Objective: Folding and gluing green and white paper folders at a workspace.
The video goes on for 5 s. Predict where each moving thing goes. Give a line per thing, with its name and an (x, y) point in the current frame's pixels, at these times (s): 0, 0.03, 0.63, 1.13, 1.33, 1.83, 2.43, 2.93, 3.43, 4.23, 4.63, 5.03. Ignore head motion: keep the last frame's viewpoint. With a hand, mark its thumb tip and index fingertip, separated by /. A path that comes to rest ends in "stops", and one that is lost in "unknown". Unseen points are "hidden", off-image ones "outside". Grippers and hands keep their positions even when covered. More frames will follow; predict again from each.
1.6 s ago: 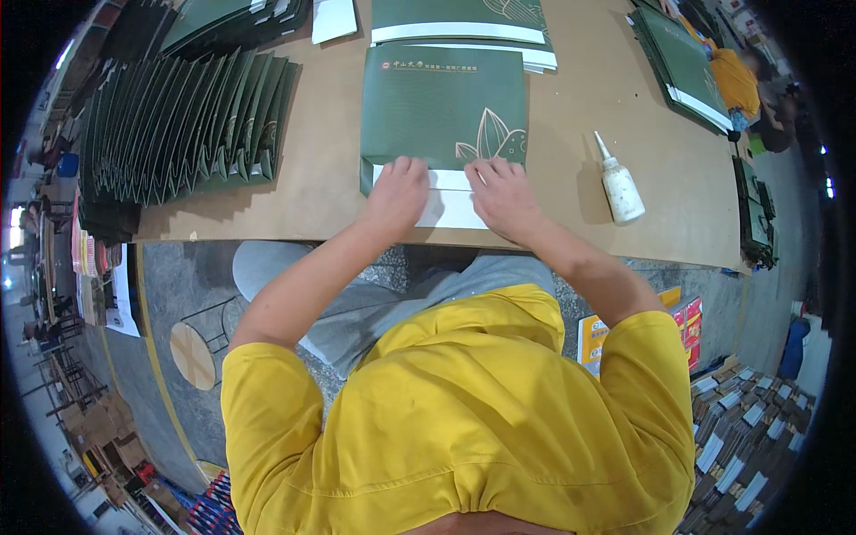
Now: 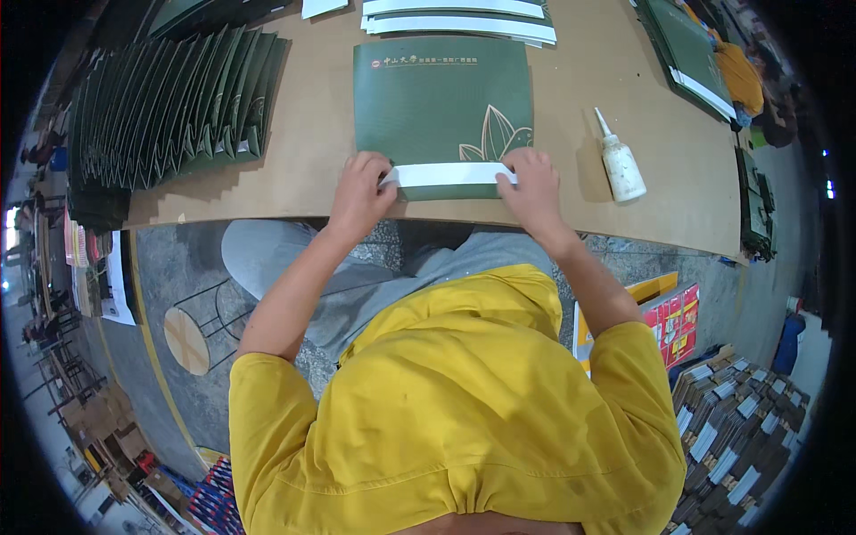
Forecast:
green and white paper bag: (444, 118) (443, 117) (440, 115) (445, 115) (452, 104) (454, 96) (452, 96) (451, 110) (455, 110) (453, 103) stops
white glue bottle: (621, 166) (621, 166) (621, 166) (624, 165) (628, 153) (439, 152) (433, 151) (615, 153) (576, 156) (450, 172) (438, 178) (454, 192)
left hand: (391, 186)/(393, 169) (392, 183)/(394, 163) (420, 174)/(410, 127) (373, 155)/(370, 151) (387, 143)/(383, 141) (395, 144)/(393, 141) (394, 143)/(391, 140) (383, 146)/(379, 142) (384, 146)/(381, 142) (390, 190)/(390, 157) stops
right hand: (505, 176)/(505, 160) (502, 170)/(504, 155) (461, 167)/(466, 130) (619, 182)/(645, 167) (653, 170)/(633, 152) (454, 166)/(453, 127) (449, 162)/(438, 129) (614, 161)/(643, 142) (572, 165)/(597, 141) (456, 181)/(466, 129) (446, 187)/(445, 141) (461, 196)/(459, 154)

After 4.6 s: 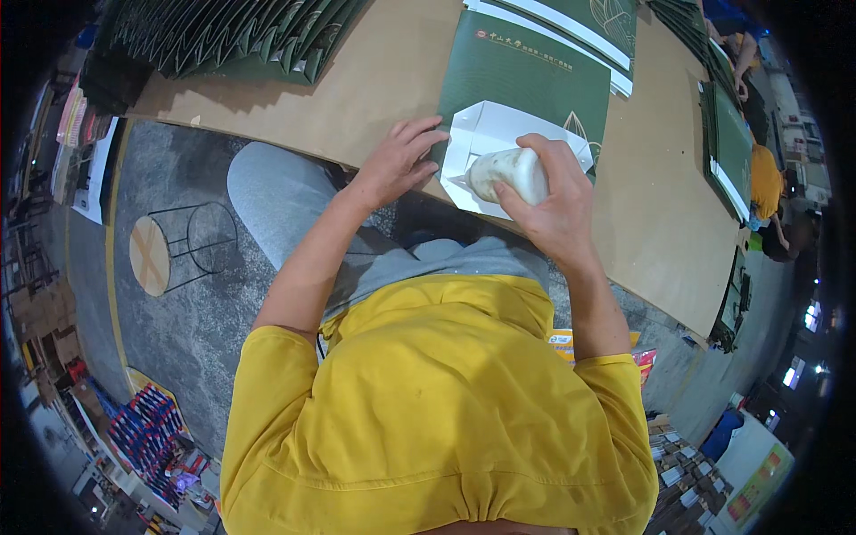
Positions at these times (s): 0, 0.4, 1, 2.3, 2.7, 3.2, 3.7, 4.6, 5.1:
green and white paper bag: (523, 110) (524, 109) (521, 118) (517, 120) (517, 120) (513, 118) (510, 116) (513, 128) (515, 128)
white glue bottle: (508, 175) (518, 194) (560, 214) (622, 239) (636, 242) (649, 223) stops
left hand: (431, 168)/(445, 135) (431, 166)/(446, 132) (424, 163)/(439, 131) (419, 160)/(433, 128) (417, 157)/(433, 128) (420, 126)/(435, 99) (420, 128)/(440, 104) (441, 179)/(432, 164) (451, 177)/(438, 159)
right hand: (505, 185)/(524, 144) (516, 199)/(533, 161) (553, 220)/(575, 187) (617, 240)/(643, 222) (632, 247)/(652, 233) (644, 235)/(652, 234) (588, 186)/(601, 161) (543, 211)/(557, 205) (534, 207)/(559, 203)

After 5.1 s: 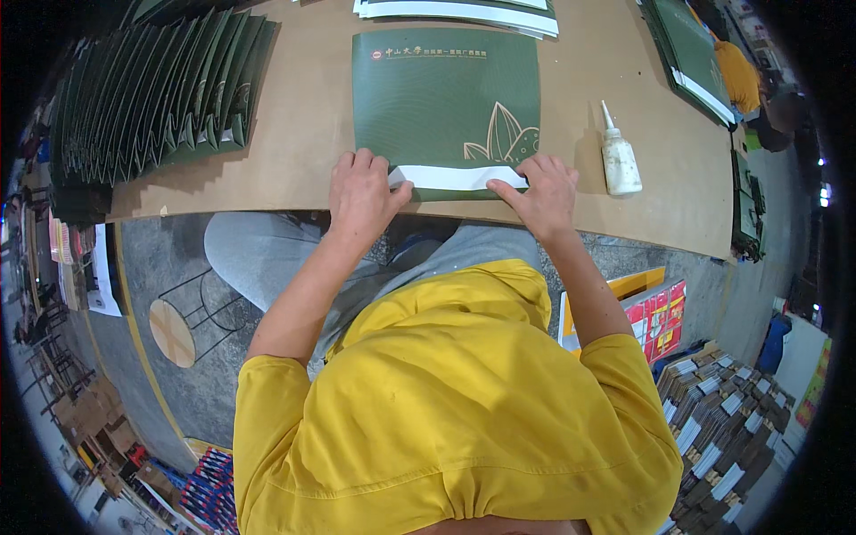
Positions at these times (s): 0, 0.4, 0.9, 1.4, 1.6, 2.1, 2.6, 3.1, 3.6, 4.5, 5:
green and white paper bag: (447, 115) (447, 114) (445, 115) (464, 105) (426, 96) (301, 71) hidden hidden hidden hidden hidden
green and white paper bag: outside outside outside outside outside outside outside (436, 16) (444, 132) (436, 169) (491, 154)
left hand: (402, 185)/(383, 172) (423, 179)/(444, 162) (439, 173)/(439, 157) (382, 108)/(375, 99) (258, 88)/(251, 77) (248, 74)/(239, 49) (308, 135)/(299, 115) (325, 137)/(318, 120) (430, 58)/(418, 39) (336, 78)/(332, 77) (368, 10)/(383, 12)
right hand: (494, 186)/(520, 173) (490, 192)/(504, 161) (505, 169)/(537, 143) (521, 169)/(552, 159) (487, 156)/(519, 132) (307, 111)/(323, 87) (420, 6)/outside (477, 107)/(483, 91) (503, 182)/(517, 146) (495, 163)/(506, 125) (557, 156)/(590, 107)

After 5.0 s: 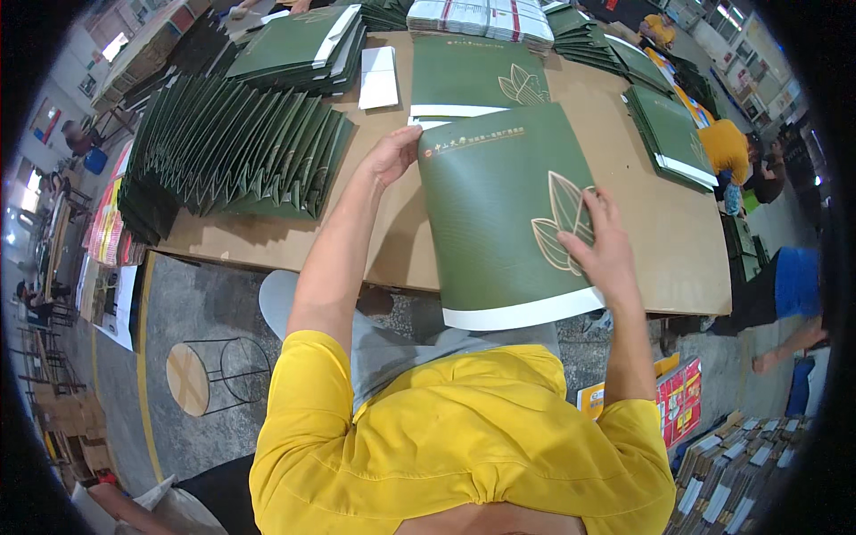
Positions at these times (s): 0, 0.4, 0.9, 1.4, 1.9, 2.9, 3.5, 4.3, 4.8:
green and white paper bag: (508, 217) (462, 236) (464, 246) (470, 240) (488, 237) (479, 237) (478, 216) (480, 214) (484, 211)
left hand: (419, 124)/(430, 127) (399, 171)/(394, 169) (444, 248)/(416, 213) (397, 196)/(389, 207) (412, 189)/(410, 197) (433, 198)/(423, 181) (419, 235)/(415, 208) (394, 264)/(411, 248) (395, 269)/(408, 252)
right hand: (560, 238)/(583, 196) (499, 256)/(527, 214) (496, 248)/(528, 207) (522, 203)/(534, 199) (534, 183)/(539, 193) (509, 261)/(535, 229) (507, 231)/(533, 203) (552, 273)/(542, 258) (551, 275)/(540, 265)

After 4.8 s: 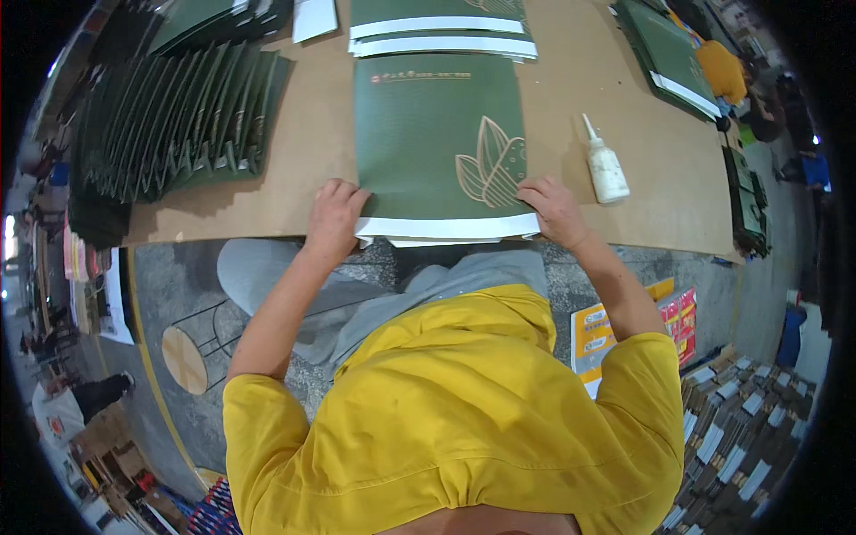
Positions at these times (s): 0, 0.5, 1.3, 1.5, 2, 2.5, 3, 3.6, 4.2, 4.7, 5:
green and white paper bag: (441, 144) (442, 143) (440, 123) (431, 120) (436, 118) (445, 111) (442, 113) (458, 124) (439, 133) (430, 134) (432, 138)
left hand: (356, 213)/(367, 193) (353, 205)/(361, 190) (354, 187)/(354, 181) (352, 195)/(352, 188) (365, 181)/(371, 167) (391, 170)/(385, 166) (394, 171)/(388, 165) (403, 176)/(399, 170) (502, 191)/(501, 183) (518, 189)/(516, 181) (510, 191)/(514, 171)
right hand: (534, 204)/(520, 193) (532, 201)/(523, 190) (551, 155)/(539, 148) (415, 158)/(401, 154) (393, 195)/(374, 180) (408, 193)/(407, 178) (463, 169)/(454, 155) (555, 178)/(548, 175) (533, 179)/(523, 188) (531, 180)/(531, 182) (534, 172)/(539, 172)

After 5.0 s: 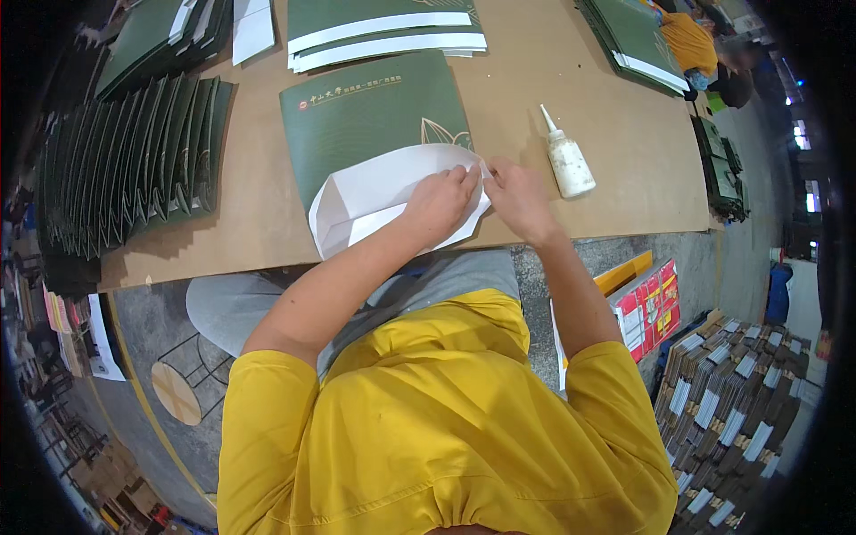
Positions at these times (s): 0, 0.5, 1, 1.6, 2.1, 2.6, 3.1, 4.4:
left hand: (468, 194)/(470, 174) (372, 235)/(360, 190) (326, 194)/(321, 168) (329, 191)/(332, 183) (360, 223)/(361, 208) (340, 264)/(353, 231) (343, 251)/(341, 243) (324, 195)/(320, 188)
right hand: (490, 173)/(497, 171) (401, 203)/(432, 149) (466, 169)/(457, 147) (448, 168)/(437, 159) (436, 213)/(424, 183) (472, 245)/(454, 214) (466, 218)/(458, 208) (573, 170)/(595, 158)

